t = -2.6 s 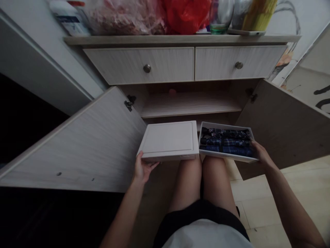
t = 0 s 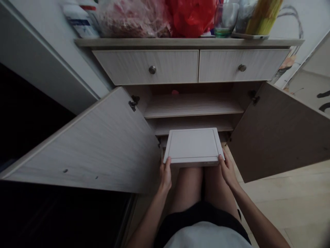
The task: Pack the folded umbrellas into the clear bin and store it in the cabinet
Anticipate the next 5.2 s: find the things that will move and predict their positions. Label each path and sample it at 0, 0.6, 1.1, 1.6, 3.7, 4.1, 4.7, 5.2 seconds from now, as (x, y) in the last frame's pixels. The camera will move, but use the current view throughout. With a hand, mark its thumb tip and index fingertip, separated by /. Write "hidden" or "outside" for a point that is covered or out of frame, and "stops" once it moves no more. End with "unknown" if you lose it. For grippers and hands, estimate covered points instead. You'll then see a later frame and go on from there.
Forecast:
white plastic drawer case: (193, 147) (197, 113) (195, 106) (194, 101) (194, 96) stops
light wood cabinet door: (95, 146) (95, 146) (95, 146) (95, 146) (95, 146) (95, 146) (116, 146) (155, 127)
light wood cabinet door: (279, 131) (279, 131) (279, 131) (279, 131) (279, 131) (279, 131) (274, 133) (250, 124)
left hand: (169, 156)/(169, 153) (176, 118)/(176, 116) (179, 108)/(174, 106) (187, 107)/(187, 103) (170, 114)/(172, 111) unknown
right hand: (220, 155)/(218, 146) (219, 115)/(217, 113) (215, 106)/(218, 102) (204, 106)/(201, 103) (219, 111)/(217, 108) unknown

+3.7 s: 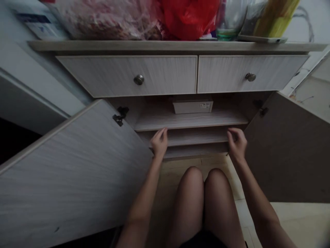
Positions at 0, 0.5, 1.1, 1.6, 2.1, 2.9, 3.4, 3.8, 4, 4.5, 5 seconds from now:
light wood cabinet door: (72, 180) (72, 180) (92, 177) (145, 149) (156, 137) (157, 131) (157, 129) (157, 130) (157, 129) (154, 139) (154, 139)
light wood cabinet door: (290, 148) (290, 148) (288, 151) (260, 142) (234, 132) (231, 126) (232, 125) (232, 126) (231, 127) (237, 136) (237, 136)

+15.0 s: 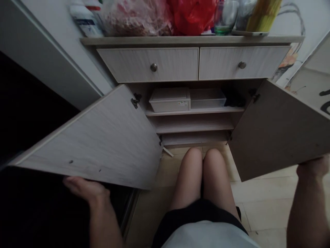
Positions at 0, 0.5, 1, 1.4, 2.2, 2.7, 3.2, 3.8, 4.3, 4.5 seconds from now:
light wood cabinet door: (101, 143) (150, 130) (166, 116) (165, 114) (164, 112) (164, 113) stops
light wood cabinet door: (276, 130) (245, 119) (229, 114) stops
left hand: (74, 173)/(75, 155) (161, 148)/(154, 148) (191, 114)/(191, 115) (194, 108)/(193, 109) (194, 104)/(194, 105) (186, 107)/(188, 120) (180, 97)/(188, 116) (184, 100)/(190, 115) (194, 103)/(194, 103) (193, 105)/(194, 106)
right hand: (317, 144)/(315, 130) (245, 137)/(239, 133) (208, 111)/(206, 111) (203, 104)/(203, 105) (201, 102)/(202, 103) (211, 105)/(212, 119) (217, 95)/(213, 112) (216, 97)/(211, 112) (201, 99)/(201, 101) (202, 101)/(202, 103)

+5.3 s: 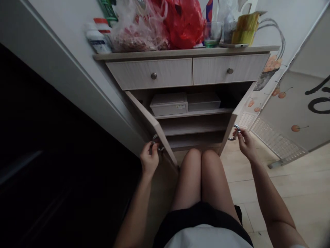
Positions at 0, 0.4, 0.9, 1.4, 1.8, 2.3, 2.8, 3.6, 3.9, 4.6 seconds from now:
clear plastic bin: (203, 103) (203, 103) (203, 103) (203, 103) (203, 103) (204, 103) (204, 102) (203, 113) (200, 129) (198, 138)
light wood cabinet door: (152, 131) (126, 141) (110, 144) (108, 141) stops
light wood cabinet door: (236, 120) (255, 129) (270, 129) (271, 126) stops
left hand: (155, 144)/(155, 142) (107, 161)/(109, 159) (86, 163)/(84, 172) (136, 151)/(136, 147) (170, 138)/(172, 139) (190, 102)/(192, 104) (189, 102)/(190, 105) (185, 119)/(187, 121) (180, 140)/(183, 141) (178, 150)/(181, 151)
right hand: (238, 133)/(234, 131) (277, 143)/(271, 139) (303, 136)/(303, 147) (236, 118)/(234, 117) (214, 104)/(213, 102) (219, 101)/(218, 101) (222, 100)/(220, 101) (228, 117)/(227, 119) (225, 137)/(223, 138) (223, 145)/(222, 148)

